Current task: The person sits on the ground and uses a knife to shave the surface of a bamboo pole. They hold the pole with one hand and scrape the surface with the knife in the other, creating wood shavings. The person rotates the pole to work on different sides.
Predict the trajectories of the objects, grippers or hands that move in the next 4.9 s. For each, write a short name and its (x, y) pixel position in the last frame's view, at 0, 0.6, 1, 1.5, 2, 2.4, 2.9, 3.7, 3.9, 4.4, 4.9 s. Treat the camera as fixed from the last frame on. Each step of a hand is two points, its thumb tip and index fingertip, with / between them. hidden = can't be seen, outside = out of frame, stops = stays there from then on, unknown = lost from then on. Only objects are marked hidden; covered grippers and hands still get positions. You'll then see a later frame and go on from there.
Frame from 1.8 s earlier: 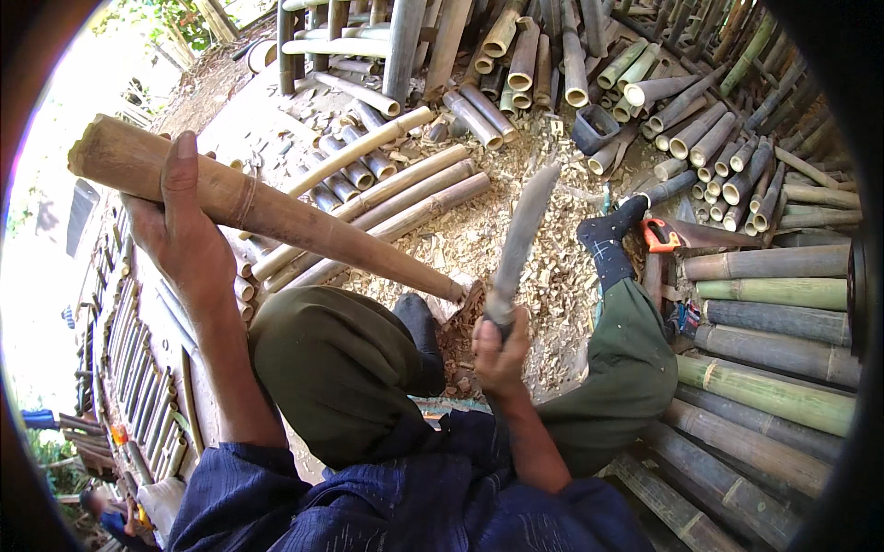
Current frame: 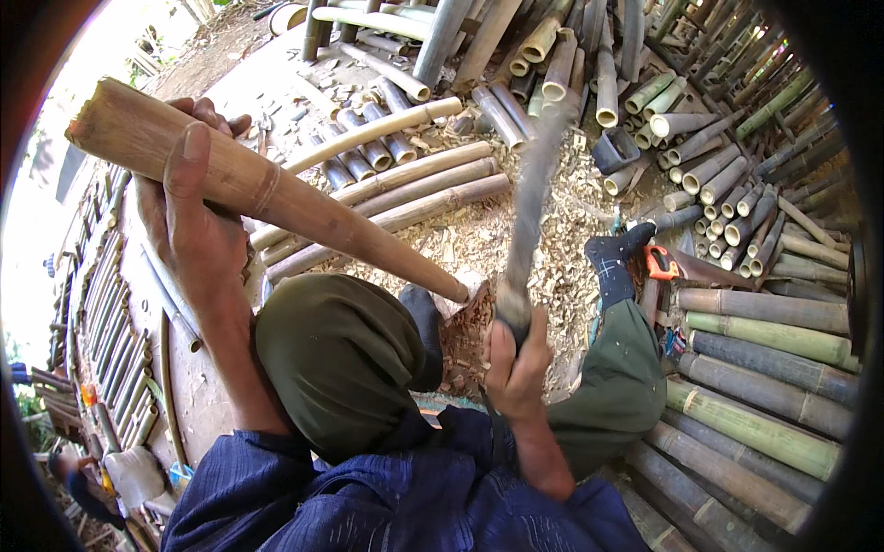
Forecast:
long knife with black handle: (525, 241) (471, 301) (479, 309) (486, 297) (449, 255) (464, 241) (478, 272) (454, 270) (461, 230) (484, 258) (465, 258)
brown bamboo pole: (290, 204) (303, 220) (294, 209) (305, 256) (297, 249) (303, 241) (299, 233) (299, 241) (296, 232) (298, 237) (288, 250)
left hand: (193, 130)/(189, 104) (207, 141)/(201, 102) (190, 144)/(187, 104) (272, 223)/(275, 227) (275, 216)/(275, 224) (287, 211)/(284, 215) (298, 206)/(292, 210) (298, 218)/(289, 212) (291, 211)/(283, 205) (299, 228)/(289, 208) (269, 227)/(261, 227)
right hand: (480, 316)/(491, 310) (475, 338)/(489, 338) (479, 334)/(492, 335) (481, 336)/(488, 334) (450, 299)/(461, 292) (455, 292)/(467, 282) (469, 306)/(481, 309) (458, 303)/(473, 305) (460, 286)/(476, 284) (466, 295)/(482, 291) (460, 303)/(473, 299)

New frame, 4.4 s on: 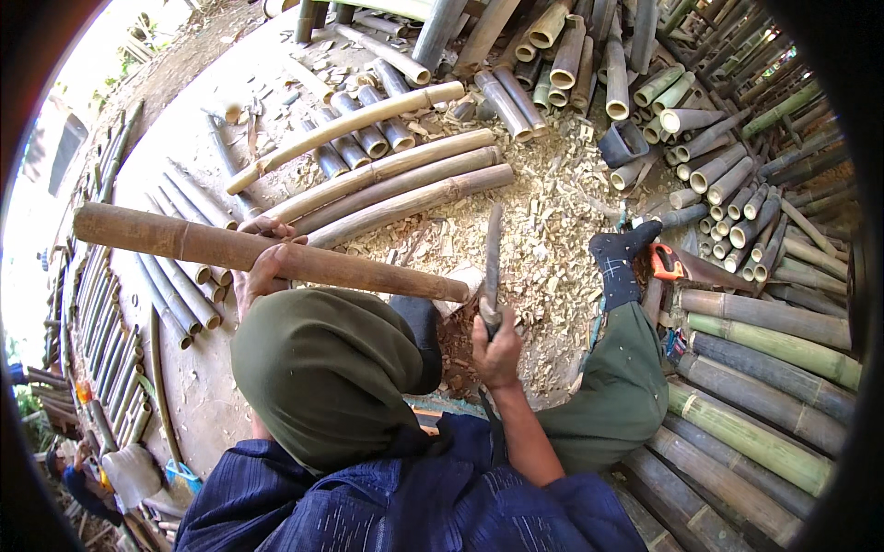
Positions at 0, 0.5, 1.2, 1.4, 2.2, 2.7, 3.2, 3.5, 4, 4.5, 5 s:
long knife with black handle: (492, 273) (471, 274) (449, 259) (450, 293) (477, 292) (463, 309) (463, 290) (479, 271) (487, 292) (467, 296) (464, 312)
brown bamboo pole: (279, 258) (272, 266) (270, 279) (271, 275) (267, 276) (274, 272) (272, 268) (271, 279) (279, 282) (274, 274) (265, 281)
left hand: (279, 249)/(267, 221) (244, 245)/(237, 241) (240, 256)/(233, 251) (240, 252)/(234, 247) (241, 262)/(234, 253) (248, 256)/(242, 245) (257, 250)/(242, 242) (251, 251)/(234, 242) (262, 257)/(243, 244) (265, 249)/(245, 232) (265, 271)/(243, 231)
right hand: (471, 315)/(488, 310) (465, 325)/(478, 319) (449, 327)/(467, 322) (457, 331)/(472, 330) (459, 343)/(474, 335) (463, 350)/(479, 351) (467, 338)/(480, 338) (467, 328)/(483, 324) (471, 335)/(486, 333) (474, 336)/(487, 334) (473, 352)/(485, 357)

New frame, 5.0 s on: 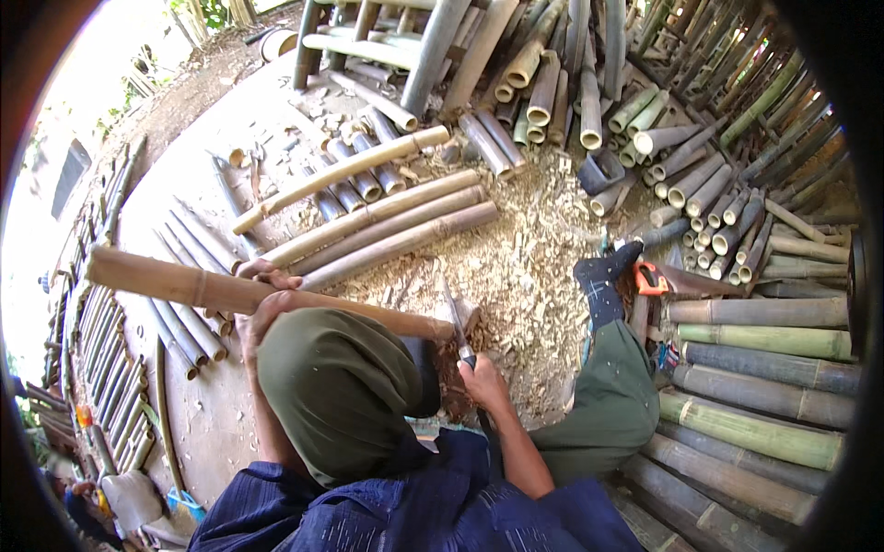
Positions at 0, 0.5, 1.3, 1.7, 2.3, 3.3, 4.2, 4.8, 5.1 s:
long knife with black handle: (456, 320) (510, 328) (494, 295) (495, 299) (489, 280) (484, 292) (440, 278) (437, 275) (452, 265)
brown bamboo pole: (276, 301) (351, 201) (367, 204) stops
pale yellow bamboo pole: (337, 170) (337, 170) (337, 170) (337, 170) (340, 160) (294, 244) (305, 276) (306, 265) (304, 262)
left hand: (285, 278)/(265, 248) (395, 259)/(385, 243) (386, 199)/(386, 205) (370, 202)/(368, 220) (330, 153)/(331, 133) (272, 201)/(273, 202) (296, 228)/(285, 234) (306, 222)/(293, 223) (303, 220)/(291, 220)
right hand: (465, 355)/(477, 360) (488, 356)/(494, 366) (474, 323)/(482, 333) (473, 326)/(480, 335) (470, 305)/(479, 316) (473, 326)/(481, 325) (443, 314)/(454, 313) (444, 309)/(455, 309) (444, 301)/(457, 301)

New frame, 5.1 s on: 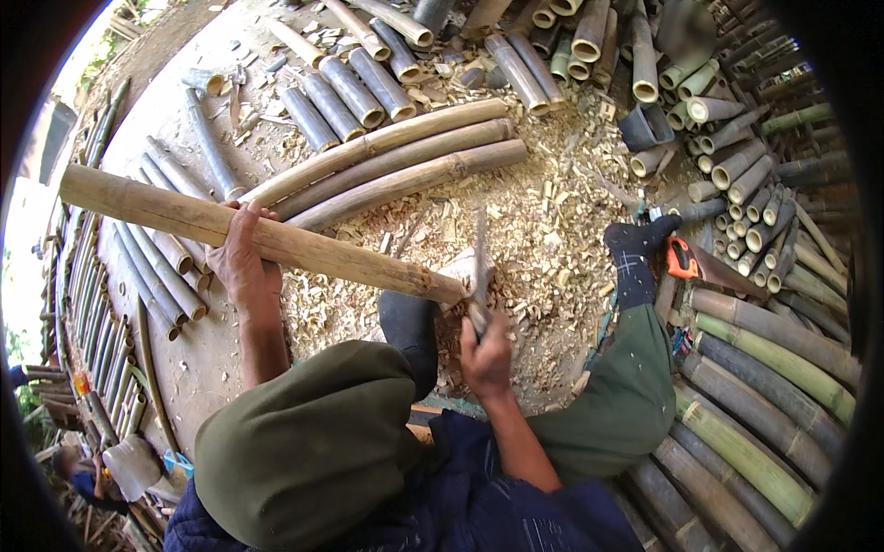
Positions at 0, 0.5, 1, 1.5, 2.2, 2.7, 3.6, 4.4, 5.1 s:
long knife with black handle: (481, 270) (456, 285) (463, 272) (489, 259) (470, 287) (470, 284) (481, 285) (493, 299) (489, 260)
pale yellow bamboo pole: (274, 240) (275, 258) (268, 262) (278, 270) (278, 282) (281, 282) (281, 290) (282, 279) (275, 281)
left hand: (252, 208)/(237, 204) (250, 224)/(240, 213) (250, 225)/(233, 220) (238, 232)/(233, 224) (262, 251)/(241, 237) (266, 263)/(245, 244) (257, 254)/(239, 244) (252, 252)/(232, 233) (223, 250)/(223, 244)
right hand: (467, 325)/(482, 321) (462, 330)/(475, 328) (465, 330)/(481, 326) (483, 329)/(499, 329) (469, 335)/(484, 336) (467, 337)/(481, 338) (478, 337)/(492, 337) (487, 337)/(499, 331) (476, 335)/(492, 334)

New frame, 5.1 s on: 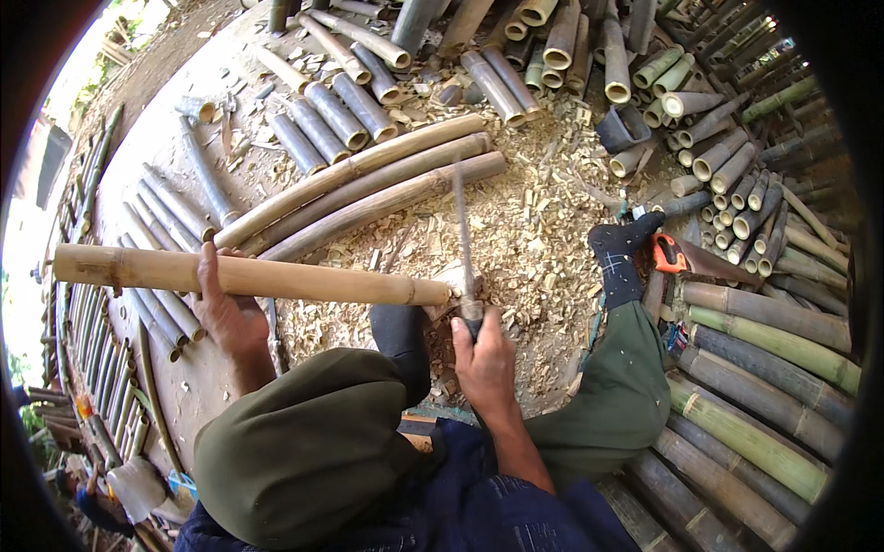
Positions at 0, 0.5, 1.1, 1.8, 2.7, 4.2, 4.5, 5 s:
long knife with black handle: (466, 253) (492, 251) (463, 295) (481, 257) (608, 492) (557, 377) (564, 394) (529, 404)
pale yellow bamboo pole: (260, 277) (253, 281) (254, 277) (262, 296) outside outside hidden hidden
left hand: (213, 251)/(214, 247) (223, 258)/(214, 244) (224, 275)/(217, 235) (233, 298)/(218, 264) unknown
right hand: (455, 326)/(473, 325) (464, 327)/(483, 321) (459, 342)/(477, 339) (472, 328)/(490, 325) (669, 496)/(655, 438) (548, 413)/(547, 409) (563, 468)/(561, 451) (537, 449)/(545, 440)

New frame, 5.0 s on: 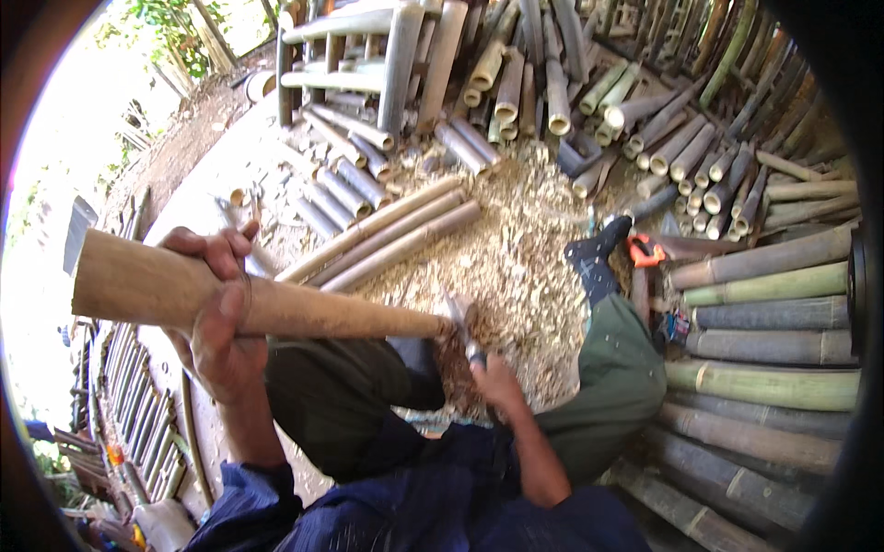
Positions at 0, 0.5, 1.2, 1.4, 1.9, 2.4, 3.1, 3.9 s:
long knife with black handle: (463, 328) (436, 293) (454, 257) (433, 311) (431, 316) (466, 235) (450, 295) (475, 219)
pale yellow bamboo pole: (274, 306) (259, 298) (231, 292) (234, 303) (240, 261) (255, 239) (335, 187) (296, 206)
left hand: (229, 298)/(189, 232) (202, 261)/(173, 240) (192, 252)/(165, 243) (197, 247)/(172, 242) (190, 167)/(178, 167) (169, 161)/(171, 141) (311, 91)/(290, 73) (227, 102)/(228, 87)
right hand: (473, 359)/(485, 358) (450, 344)/(465, 339) (433, 340)/(449, 327) (445, 364)/(462, 364) (446, 356)/(463, 350) (441, 342)/(454, 321) (460, 343)/(477, 340) (462, 322)/(474, 312)

